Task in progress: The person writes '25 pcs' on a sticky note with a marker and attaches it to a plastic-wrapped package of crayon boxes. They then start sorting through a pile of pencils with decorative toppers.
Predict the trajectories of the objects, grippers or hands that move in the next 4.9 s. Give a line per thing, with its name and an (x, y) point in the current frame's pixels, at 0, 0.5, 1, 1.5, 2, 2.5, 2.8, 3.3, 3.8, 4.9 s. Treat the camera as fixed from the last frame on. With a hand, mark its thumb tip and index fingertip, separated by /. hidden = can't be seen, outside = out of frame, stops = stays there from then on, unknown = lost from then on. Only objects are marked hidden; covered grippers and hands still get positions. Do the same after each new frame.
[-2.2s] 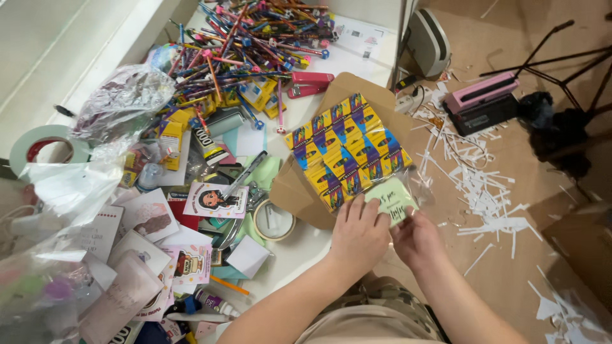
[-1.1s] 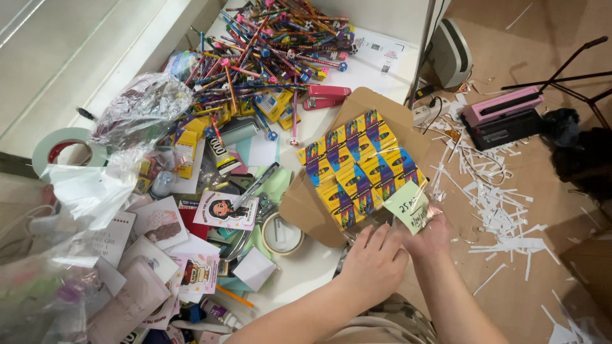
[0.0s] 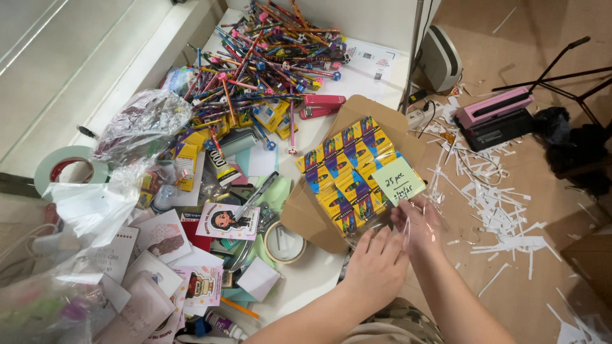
plastic-wrapped pack of crayon boxes: (356, 176) (363, 176) (363, 178) (364, 180) (369, 183) (360, 173) (360, 173) (359, 176) (358, 176) (357, 184)
green sticky note marked 25 pcs: (399, 182) (403, 181) (402, 181) (397, 183) (386, 191) (386, 191) (386, 191) (386, 191) (386, 191) (385, 201)
left hand: (401, 263)/(403, 252) (409, 258)/(413, 243) (409, 263)/(407, 251) (413, 263)/(414, 263) (385, 292)/(392, 255) (312, 268)/(328, 246) (297, 253)/(313, 241) (312, 266)/(306, 270) (318, 251)/(315, 252) (319, 207)/(316, 209)
right hand: (403, 207)/(411, 209) (404, 226)/(411, 201) (396, 230)/(402, 196) (399, 227)/(397, 196) (403, 265)/(400, 236) (429, 256)/(433, 248) (405, 244)/(401, 238) (419, 261)/(418, 262) (405, 255)/(406, 254) (418, 201)/(415, 207)

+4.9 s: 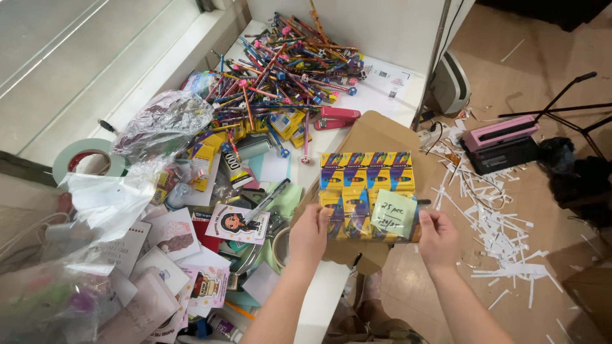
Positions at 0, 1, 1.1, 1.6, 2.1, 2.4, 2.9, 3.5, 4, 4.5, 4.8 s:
plastic-wrapped pack of crayon boxes: (366, 196) (368, 190) (369, 190) (368, 192) (367, 186) (366, 185) (367, 188) (385, 214) (454, 254) (566, 267) outside
green sticky note marked 25 pcs: (393, 214) (394, 209) (395, 209) (393, 209) (387, 204) (384, 201) (387, 204) (405, 237) (473, 295) (585, 314) outside
flat brown cardboard box: (359, 186) (359, 186) (359, 186) (359, 186) (359, 186) (359, 186) (359, 186) (359, 186) (359, 186) (354, 181) (303, 171)
left hand: (328, 215)/(324, 218) (323, 197)/(323, 207) (323, 197)/(323, 207) (308, 193)/(302, 193) (379, 220)/(362, 195) (370, 219)/(342, 195) (360, 206)/(324, 193) (369, 197)/(344, 205) (419, 242)/(410, 220) (421, 232)/(424, 210) (526, 210)/(548, 215)
right hand: (425, 216)/(422, 223) (422, 190)/(422, 195) (420, 190)/(420, 196) (435, 195)/(434, 193) (371, 216)/(377, 195) (377, 217)/(395, 195) (385, 205)/(409, 189) (421, 216)/(420, 212) (501, 280)/(477, 250) outside/(611, 274) outside

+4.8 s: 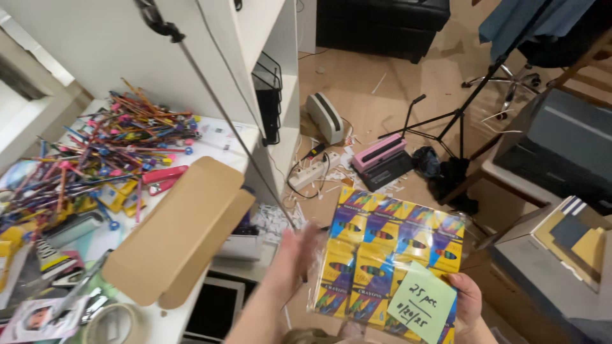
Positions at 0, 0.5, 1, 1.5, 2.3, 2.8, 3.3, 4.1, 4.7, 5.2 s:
plastic-wrapped pack of crayon boxes: (387, 265) (417, 215) (373, 69) outside outside outside outside outside hidden hidden
green sticky note marked 25 pcs: (422, 303) (451, 241) (408, 76) outside outside hidden hidden hidden hidden hidden
left hand: (287, 236)/(316, 234) (376, 213)/(392, 216) (335, 64)/(338, 69) outside outside outside outside (292, 117)/(287, 121) (371, 258)/(362, 260) (345, 317)/(331, 320)
right hand: (448, 278)/(421, 259) (461, 223)/(445, 223) (416, 59)/(411, 63) outside outside outside outside (281, 51)/(272, 43) (358, 232)/(351, 241) (288, 274)/(284, 280)

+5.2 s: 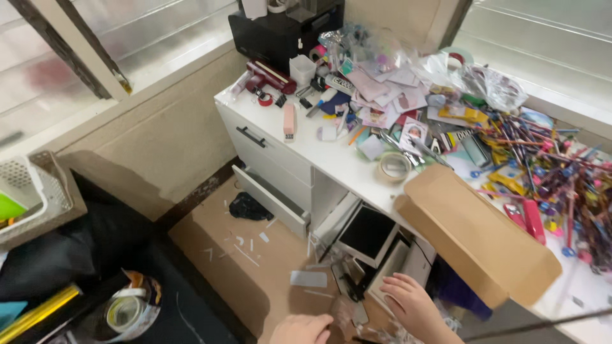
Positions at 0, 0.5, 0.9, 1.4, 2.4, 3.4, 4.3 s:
empty clear plastic bag: (426, 69) (426, 69) (426, 69) (421, 69) (431, 180) (449, 199) (441, 217)
left hand: (327, 339)/(330, 324) (340, 193)/(345, 190) (368, 87)/(376, 80) (376, 50)/(381, 44) (385, 159)/(417, 149) (396, 188)/(397, 193) (384, 176)/(389, 183)
right hand: (387, 301)/(382, 296) (381, 218)/(378, 214) (389, 211)/(388, 206) (361, 187)/(363, 183) (400, 185)/(400, 184) (414, 165)/(416, 163) (411, 166)/(404, 173)

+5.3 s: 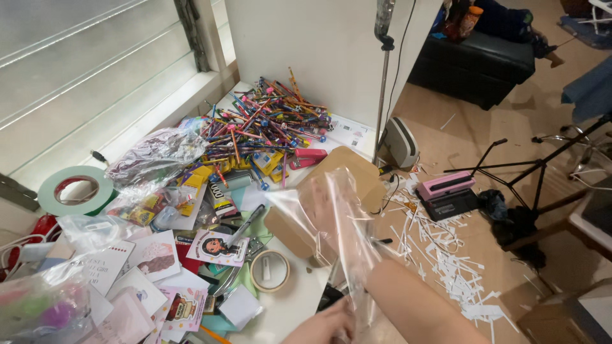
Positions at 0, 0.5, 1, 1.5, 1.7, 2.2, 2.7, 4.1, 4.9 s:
empty clear plastic bag: (330, 234) (327, 221) (328, 208) (330, 210) (329, 215) (336, 207) (337, 207) (329, 211) (329, 211)
red and blue pencils with decorative toppers: hidden hidden hidden hidden hidden hidden hidden (341, 204) (411, 245)
left hand: (347, 341)/(349, 334) (283, 216)/(293, 215) (274, 197)/(280, 190) (279, 196)/(264, 195) (273, 188)/(250, 181) (255, 155)/(255, 136) (256, 150)/(261, 141) (327, 246)/(318, 219) (388, 217)/(383, 210)
right hand: (314, 205)/(317, 186) (286, 239)/(291, 216) (323, 270)/(312, 243) (370, 249)/(369, 246) (345, 229)/(339, 216) (330, 240)/(323, 220) (332, 242)/(324, 222) (353, 190)/(343, 193) (406, 241)/(395, 259)

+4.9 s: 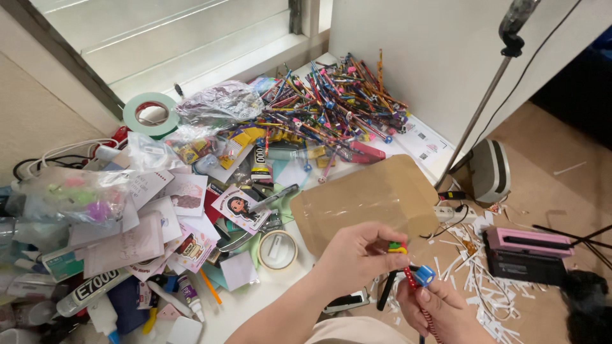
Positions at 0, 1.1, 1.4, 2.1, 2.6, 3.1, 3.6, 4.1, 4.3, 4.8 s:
red and blue pencils with decorative toppers: (423, 304) (276, 296) (258, 310) (240, 321) outside outside (308, 342) (388, 330) (395, 319) (410, 294)
left hand: (405, 261)/(405, 249) (276, 298)/(278, 288) (255, 285)/(259, 304) (231, 291)/(248, 283) (245, 306)/(259, 279) (249, 311)/(257, 281) (266, 281)/(274, 268) (344, 293)/(349, 287) (351, 274)/(355, 265) (351, 239)/(353, 234)
right hand: (420, 295)/(401, 306) (288, 313)/(282, 305) (268, 325)/(272, 301) (263, 322)/(262, 317) (272, 317)/(271, 314) (262, 327)/(266, 324) (302, 331)/(299, 324) (391, 321)/(388, 314) (395, 310)/(392, 300) (408, 287)/(403, 278)

